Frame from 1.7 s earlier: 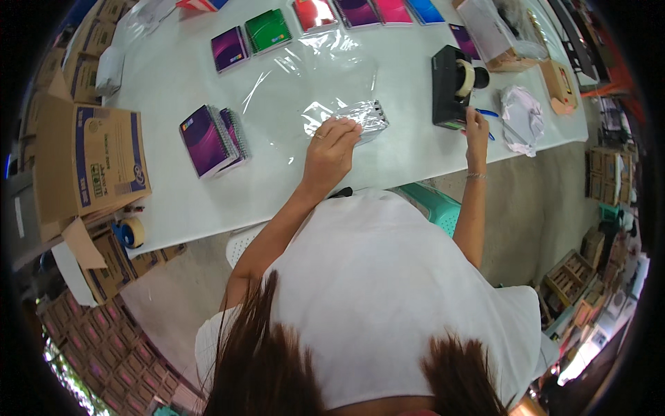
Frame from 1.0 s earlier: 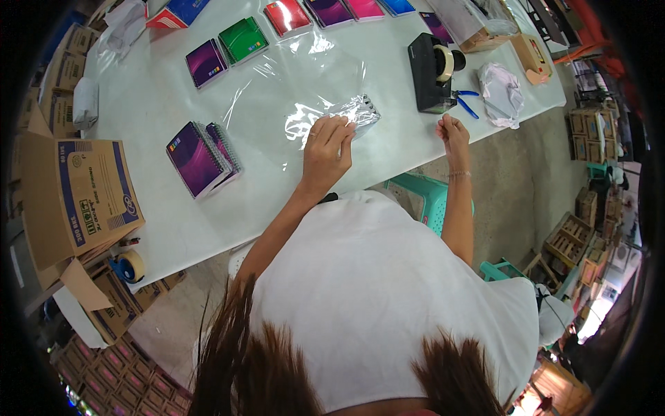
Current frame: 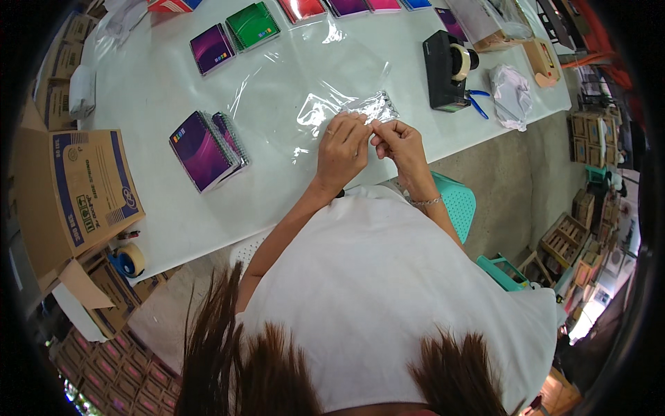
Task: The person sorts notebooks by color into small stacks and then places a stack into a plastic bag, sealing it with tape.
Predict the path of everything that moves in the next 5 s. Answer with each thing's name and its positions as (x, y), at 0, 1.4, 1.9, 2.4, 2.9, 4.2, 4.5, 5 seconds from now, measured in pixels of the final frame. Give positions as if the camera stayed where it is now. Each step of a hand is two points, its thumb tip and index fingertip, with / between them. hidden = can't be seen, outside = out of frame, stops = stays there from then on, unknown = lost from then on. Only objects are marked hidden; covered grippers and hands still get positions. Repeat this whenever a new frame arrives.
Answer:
plastic-wrapped notebook bundle with purple cover: (370, 110) (181, 135) (174, 146) stops
clear plastic wrapping sheet: (312, 94) (312, 94) (318, 100) (313, 90) (348, 111) (348, 112) (345, 107) (345, 107)
black rounded paperweight: (473, 59) (473, 59) (473, 59) (473, 59) (473, 59) (473, 59) (470, 58) (403, 78)
left hand: (364, 133)/(369, 124) (201, 177)/(182, 152) (318, 136)/(292, 124) (265, 94)/(242, 83) (289, 93)/(283, 96) (401, 147)/(403, 120) (405, 142)/(403, 112) (401, 141)/(391, 110)
right hand: (375, 122)/(377, 133) (370, 79)/(363, 60) (383, 122)/(378, 99) (353, 65)/(362, 49) (402, 101)/(406, 100) (468, 81)/(469, 72) (463, 63)/(471, 59) (406, 98)/(410, 86)

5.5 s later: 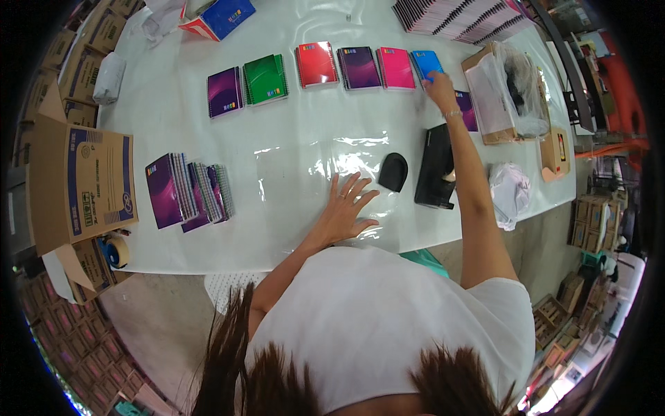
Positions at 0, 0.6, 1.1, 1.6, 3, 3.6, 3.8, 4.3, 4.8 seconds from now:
blue spiral notebook: (427, 66) (394, 55) (302, 105) (315, 122) (319, 114) (294, 119) (286, 122) (261, 132) (271, 143)
pink spiral notebook: (396, 68) (392, 66) (390, 64) (394, 63) (308, 127) (287, 133) (280, 138) (261, 149) (285, 177)
green spiral notebook: (265, 79) (265, 79) (265, 79) (265, 79) (265, 79) (265, 79) (265, 80) (269, 70) (257, 145)
left hand: (376, 222)/(374, 192) (355, 87)/(339, 74) (299, 100)/(300, 96) (311, 117)/(315, 114) (302, 118)/(310, 115) (274, 126)/(284, 121) (267, 132)/(276, 127) (244, 147)/(254, 139) (242, 150)/(258, 140)
right hand: (421, 83)/(428, 80) (400, 63)/(406, 53) (380, 91)/(392, 64) (388, 90)/(392, 65) (322, 84)/(322, 54) (304, 85)/(293, 62) (273, 82)/(285, 52) (275, 67)/(277, 60) (275, 117)/(275, 95)

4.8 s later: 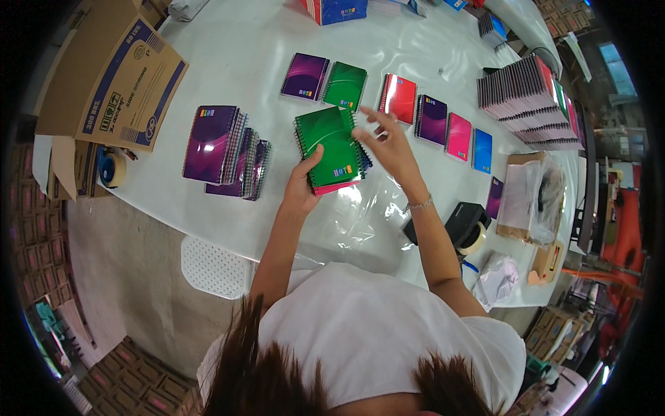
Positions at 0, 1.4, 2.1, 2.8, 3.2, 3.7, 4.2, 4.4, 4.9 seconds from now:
blue spiral notebook: (366, 160) hidden (365, 180) (378, 168) (380, 196) (379, 202) (383, 198) (383, 197) (370, 190)
pink spiral notebook: (335, 187) (330, 188) (328, 205) hidden hidden hidden hidden hidden hidden
green spiral notebook: (329, 147) (304, 135) (357, 168) (364, 139) (372, 192) (372, 185) (377, 182) (377, 181) (361, 175)
red spiral notebook: (399, 99) (327, 150) (331, 169) (355, 141) (353, 206) (363, 196) (368, 194) (366, 195) (353, 188)
purple spiral notebook: (432, 120) (432, 120) (432, 118) (338, 156) (345, 181) (342, 187) (347, 184) (346, 184) (331, 180)
left hand: (313, 143)/(330, 141) (323, 150)/(331, 145) (326, 166)/(332, 162) (322, 151)/(346, 153) (312, 156)/(344, 163) (338, 189)/(345, 185) (341, 187)/(348, 182) (339, 188)/(345, 183) (324, 184)/(332, 179)
right hand: (358, 130)/(365, 110) (348, 168)/(338, 160) (429, 142)/(431, 119) (365, 193)/(344, 180) (376, 161)/(371, 162) (448, 126)/(452, 117) (407, 113)/(407, 101) (352, 104)/(356, 83) (334, 108)/(341, 83)

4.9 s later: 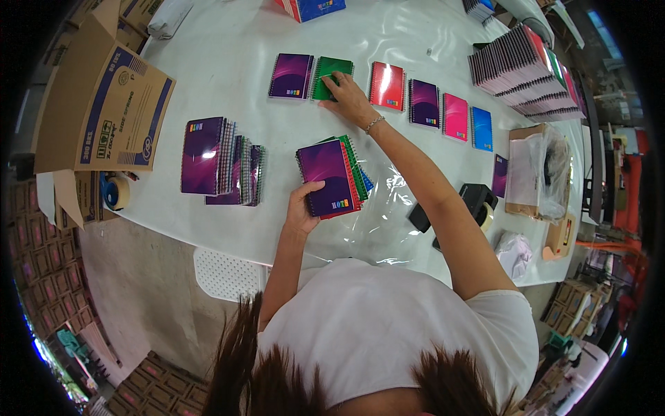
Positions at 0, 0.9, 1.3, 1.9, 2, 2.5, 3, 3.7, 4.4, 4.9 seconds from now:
blue spiral notebook: (368, 182) (368, 176) (372, 187) (362, 182) (374, 178) (372, 149) (371, 160) (369, 173) (388, 162) (394, 177)
pink spiral notebook: hidden hidden (339, 214) (335, 215) (341, 212) (351, 207) (361, 202) hidden hidden hidden
green spiral notebook: (355, 168) (354, 162) (359, 169) (351, 162) (358, 159) (351, 145) (348, 154) (356, 158) (376, 146) (385, 178)
red spiral notebook: (350, 182) (348, 175) (348, 174) (334, 173) (339, 168) (321, 165) (324, 167) (345, 167) (368, 154) (372, 187)
purple spiral notebook: (325, 178) (320, 175) (324, 173) (315, 170) (319, 164) (302, 168) (302, 167) (325, 166) (351, 153) (353, 144)
green spiral notebook: (331, 79) (334, 65) (364, 68) (371, 52) (353, 69) (344, 67) stops
red spiral notebook: (388, 86) (388, 86) (388, 86) (388, 86) (388, 86) (388, 86) (388, 86) (389, 87) (390, 92) (385, 150)
left hand: (320, 182)/(328, 176) (316, 175)/(325, 170) (315, 164)/(332, 165) (306, 162)/(328, 161) (309, 157)/(331, 156) (289, 158)/(320, 143) (288, 163)/(315, 149) (310, 167)/(324, 162) (336, 150)/(347, 147) (312, 139)/(354, 148)
right hand: (322, 104)/(325, 78) (351, 78)/(344, 63) (386, 89)/(385, 68) (378, 74)/(375, 61) (360, 85)/(352, 77) (340, 214)/(341, 180) (354, 154)/(351, 134) (392, 111)/(385, 95) (391, 115)/(386, 104) (401, 126)/(397, 116)

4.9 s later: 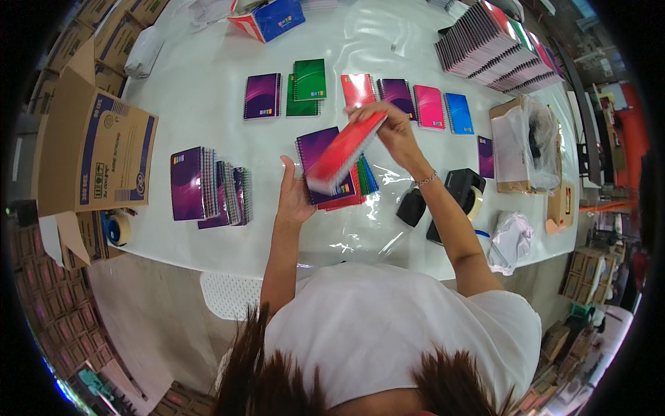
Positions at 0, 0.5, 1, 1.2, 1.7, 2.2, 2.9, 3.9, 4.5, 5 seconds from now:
blue spiral notebook: (371, 177) (381, 195) (384, 187) (376, 183) (370, 169) (330, 181) hidden hidden hidden (346, 230)
green spiral notebook: (363, 179) (372, 185) (376, 184) (370, 181) (343, 181) (317, 182) hidden hidden hidden hidden
red spiral notebook: (351, 190) hidden hidden hidden hidden (304, 188) hidden hidden hidden hidden
purple spiral notebook: (317, 152) (321, 153) (319, 150) (310, 148) (297, 156) (299, 187) hidden hidden hidden hidden
red spiral notebook: (346, 152) (346, 184) (348, 175) (340, 174) (328, 175) (279, 194) hidden hidden hidden hidden
pink spiral notebook: (429, 107) (425, 103) (436, 101) (426, 78) (329, 137) (284, 193) hidden (326, 171) hidden hidden
purple spiral notebook: (262, 96) (262, 96) (262, 96) (262, 96) (262, 96) (262, 96) (255, 98) (306, 204) hidden hidden
left hand: (285, 154)/(328, 155) (336, 170)/(348, 172) (332, 159)/(349, 162) (311, 157)/(337, 155) (287, 166)/(323, 152) (281, 189)/(300, 177) (253, 206)/(292, 178) (288, 198)/(307, 189) (320, 221)/(308, 200) (354, 242)/(326, 201)
right hand: (365, 126)/(358, 117) (423, 123)/(419, 90) (448, 117)/(444, 101) (452, 91)/(448, 79) (371, 148)/(361, 133) (312, 75)/(306, 74) (267, 103)/(267, 84) (330, 189)/(330, 140) (356, 244)/(370, 206) (346, 238)/(359, 196)

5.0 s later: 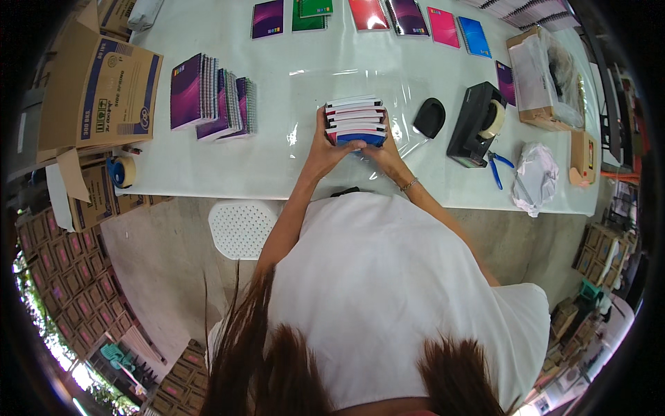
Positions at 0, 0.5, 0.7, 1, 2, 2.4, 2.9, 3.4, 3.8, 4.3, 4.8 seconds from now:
black rounded paperweight: (429, 118) (429, 118) (429, 118) (429, 118) (429, 118) (429, 118) (429, 118) (429, 118) (439, 104) (450, 103) (450, 103)
blue spiral notebook: (359, 138) (355, 147) (354, 150) (354, 153) (368, 142) (370, 137) stops
pink spiral notebook: hidden hidden hidden hidden (341, 147) (348, 138) stops
left hand: (366, 147)/(336, 106) (353, 153)/(330, 106) (344, 152)/(327, 111) (344, 154)/(324, 116) (360, 144)/(345, 123) (363, 133)/(347, 123) (360, 133)/(339, 125) (356, 131)/(337, 122) (321, 144)/(295, 131) (313, 151)/(303, 146) (320, 146)/(312, 139)
right hand: (359, 148)/(372, 103) (363, 152)/(371, 111) (365, 156)/(370, 113) (363, 157)/(368, 116) (382, 148)/(381, 129) (380, 143)/(381, 134) (379, 141)/(378, 133) (382, 136)/(385, 124) (422, 113)/(430, 85) (416, 153)/(436, 134) (399, 154)/(427, 118)

